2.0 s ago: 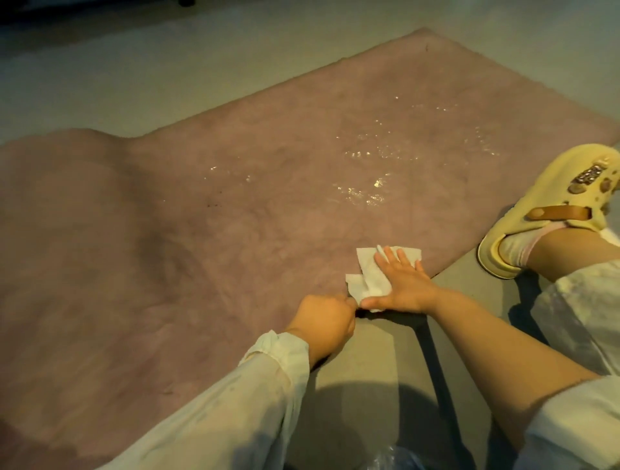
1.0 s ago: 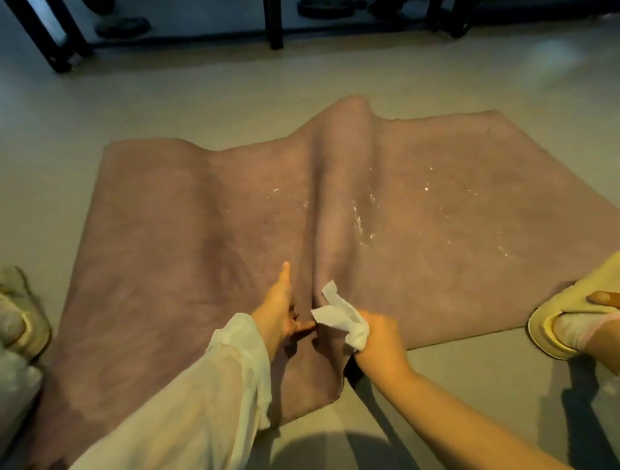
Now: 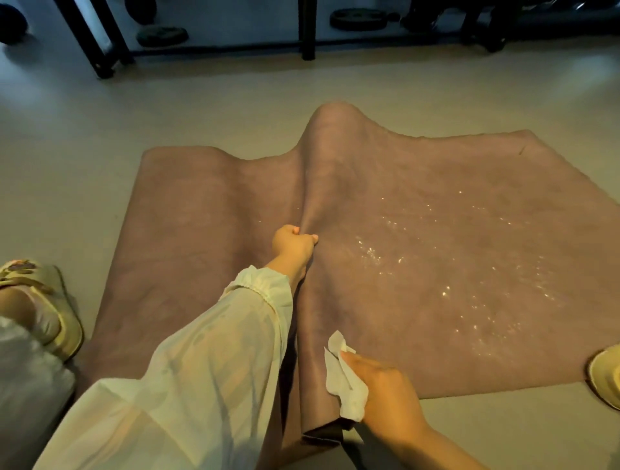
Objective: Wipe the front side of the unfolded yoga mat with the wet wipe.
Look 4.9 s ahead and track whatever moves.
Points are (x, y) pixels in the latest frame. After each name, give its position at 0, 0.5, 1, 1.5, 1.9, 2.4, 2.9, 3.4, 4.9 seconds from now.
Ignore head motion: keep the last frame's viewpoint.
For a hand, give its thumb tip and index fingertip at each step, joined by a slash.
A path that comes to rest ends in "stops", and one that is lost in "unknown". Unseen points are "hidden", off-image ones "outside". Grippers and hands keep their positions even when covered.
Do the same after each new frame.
mauve yoga mat: (344, 262) (325, 283) (303, 283) (288, 256) stops
white wet wipe: (345, 378) (212, 429) (170, 403) (191, 363) (204, 353) (198, 325) (160, 222) (173, 257) (198, 271)
left hand: (316, 238)/(303, 235) (189, 266)/(176, 261) (109, 338)/(104, 328) (148, 354)/(110, 323) (188, 325)/(189, 325) (146, 310)/(142, 312) (137, 372)/(103, 354) (125, 397)/(105, 355) (118, 385)/(118, 332)
right hand: (336, 373)/(330, 339) (214, 420)/(201, 394) (185, 395)/(160, 388) (196, 356)/(200, 349) (198, 339)/(204, 331) (214, 294)/(222, 303) (178, 231)/(183, 235) (146, 293)/(140, 271) (181, 308)/(178, 282)

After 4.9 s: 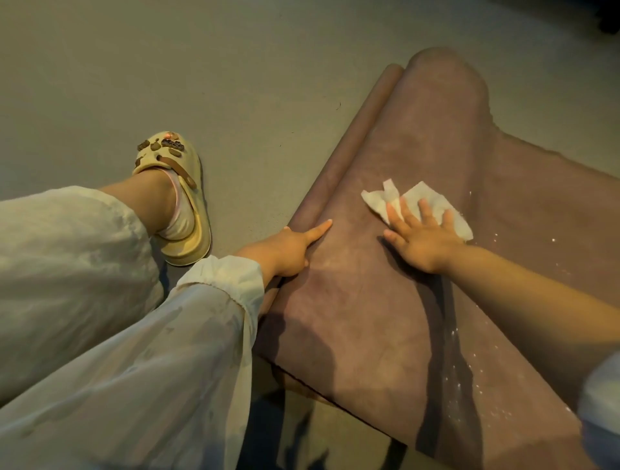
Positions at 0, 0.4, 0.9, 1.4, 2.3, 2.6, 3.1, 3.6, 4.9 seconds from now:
white wet wipe: (418, 208) (324, 344) (343, 243) (333, 359) (454, 187) (438, 234) (439, 256) (456, 200) (421, 221)
left hand: (308, 257)/(327, 215) (310, 258)/(329, 218) (311, 220)/(317, 215) (370, 272)/(376, 233) (349, 301)/(373, 240) (350, 301)/(374, 240) (356, 300)/(400, 244) (353, 301)/(398, 243) (328, 275)/(340, 255)
right hand: (383, 230)/(386, 204) (300, 406)/(288, 353) (299, 263)/(302, 230) (308, 428)/(280, 382) (421, 200)/(426, 180) (408, 256)/(409, 228) (402, 276)/(417, 246) (429, 204)/(449, 186) (386, 227)/(403, 205)

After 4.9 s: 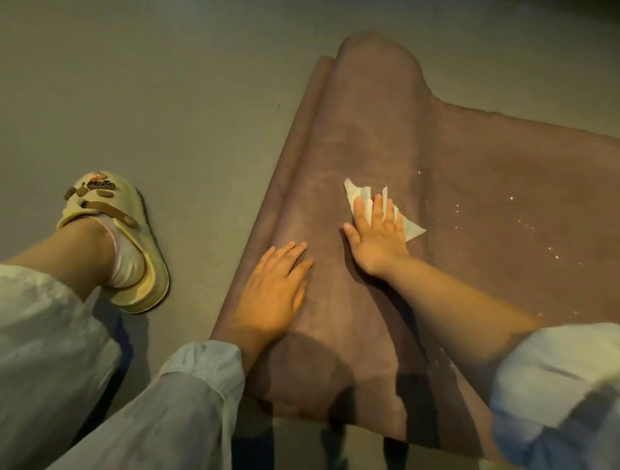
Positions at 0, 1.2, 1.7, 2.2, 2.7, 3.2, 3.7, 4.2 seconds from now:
white wet wipe: (380, 209) (391, 374) (452, 371) (526, 380) (577, 380) (404, 359) (397, 376) (443, 387)
left hand: (298, 285)/(306, 263) (357, 296)/(366, 293) (488, 370)/(485, 339) (521, 358)/(524, 360) (412, 312)/(419, 280) (385, 287)/(389, 278) (382, 294)/(391, 280) (386, 304)/(391, 282)
right hand: (346, 223)/(359, 197) (358, 421)/(349, 362) (466, 383)/(444, 342) (544, 357)/(548, 341) (571, 385)/(572, 388) (353, 383)/(377, 334) (360, 438)/(382, 380) (410, 413)/(444, 372)

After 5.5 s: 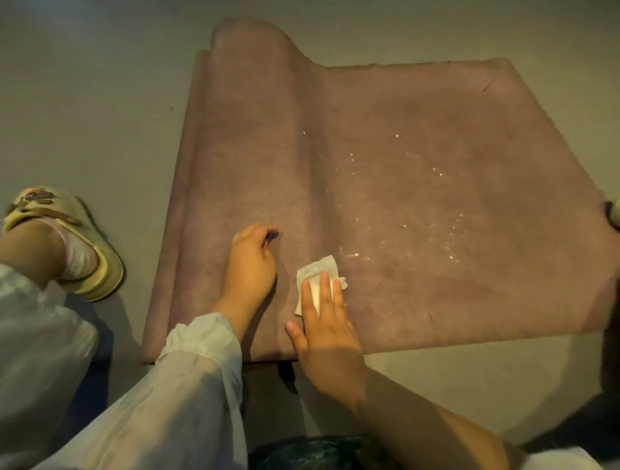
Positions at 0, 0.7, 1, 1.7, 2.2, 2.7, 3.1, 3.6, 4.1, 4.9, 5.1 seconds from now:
white wet wipe: (320, 284) (302, 162) (297, 134) (326, 263) (319, 168) (327, 175) (351, 280) (351, 231) (353, 158) (347, 200) (362, 203)
left hand: (259, 245)/(274, 231) (258, 234)/(261, 219) (260, 236)/(262, 217) (303, 218)/(300, 196) (295, 226)/(293, 206) (295, 227)/(294, 207) (297, 226)/(294, 200) (322, 226)/(304, 195) (320, 230)/(305, 207) (322, 229)/(305, 197) (321, 228)/(304, 197)
right hand: (288, 319)/(309, 278) (281, 185)/(288, 157) (283, 153)/(286, 131) (299, 285)/(313, 258) (305, 178)/(315, 167) (324, 194)/(324, 175) (342, 308)/(342, 276) (346, 257)/(348, 225) (345, 174)/(349, 155) (333, 217)/(337, 192) (354, 222)/(357, 195)

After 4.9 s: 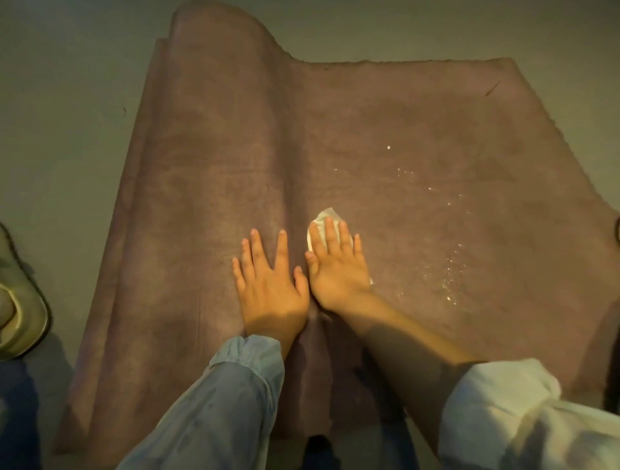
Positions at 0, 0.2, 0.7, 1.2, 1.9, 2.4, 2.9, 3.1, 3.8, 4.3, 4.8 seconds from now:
white wet wipe: (327, 228) (345, 231) (479, 252) (351, 297) (409, 256) (460, 306) (378, 295) (346, 342) (453, 259) (419, 180) (276, 162)
left hand: (296, 266)/(276, 226) (295, 264)/(274, 226) (293, 265)/(276, 228) (293, 265)/(276, 227) (293, 265)/(275, 228) (293, 264)/(275, 228) (294, 266)/(275, 228) (295, 265)/(275, 227) (282, 234)/(274, 226) (284, 244)/(275, 235) (258, 230)/(256, 219)
right hand: (311, 248)/(315, 217) (335, 253)/(339, 221) (458, 263)/(484, 247) (337, 323)/(345, 284) (388, 273)/(409, 247) (447, 327)/(468, 303) (357, 314)/(371, 277) (327, 373)/(336, 346) (434, 270)/(461, 253) (398, 190)/(418, 177) (260, 177)/(266, 152)

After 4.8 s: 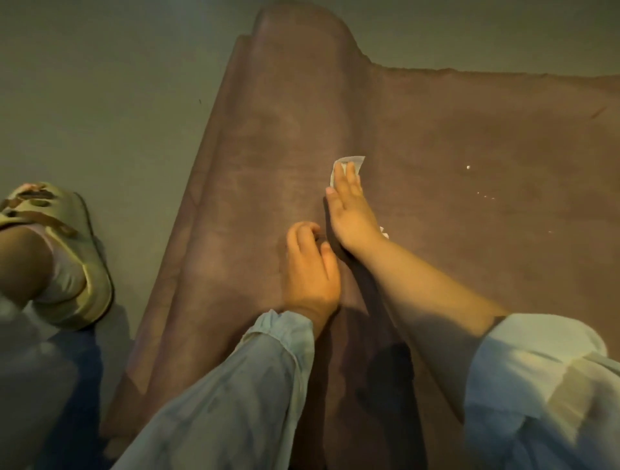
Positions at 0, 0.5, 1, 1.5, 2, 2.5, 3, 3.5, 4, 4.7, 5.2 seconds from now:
mauve yoga mat: (402, 208) (402, 208) (402, 208) (402, 208) (402, 208) (402, 208) (389, 231) (399, 241) (387, 233) (383, 218) (343, 217)
white wet wipe: (347, 172) (350, 331) (406, 424) (478, 433) (503, 414) (534, 415) (562, 429) (586, 405) (521, 380) (488, 409) (396, 311)
left hand: (322, 242)/(320, 230) (285, 264)/(286, 248) (354, 323)/(366, 312) (477, 467)/(483, 399) (442, 370)/(453, 388) (525, 443)/(547, 417) outside/(529, 439) outside/(592, 453) (460, 296)/(476, 328) (436, 246)/(421, 242) (307, 212)/(315, 203)
right hand: (329, 186)/(337, 160) (295, 357)/(288, 311) outside/(354, 402) (466, 433)/(455, 416) (520, 395)/(536, 413) (510, 402)/(529, 393) (593, 443)/(576, 405) (597, 447)/(589, 382) (480, 390)/(482, 407) (464, 456)/(472, 380) (377, 333)/(404, 285)

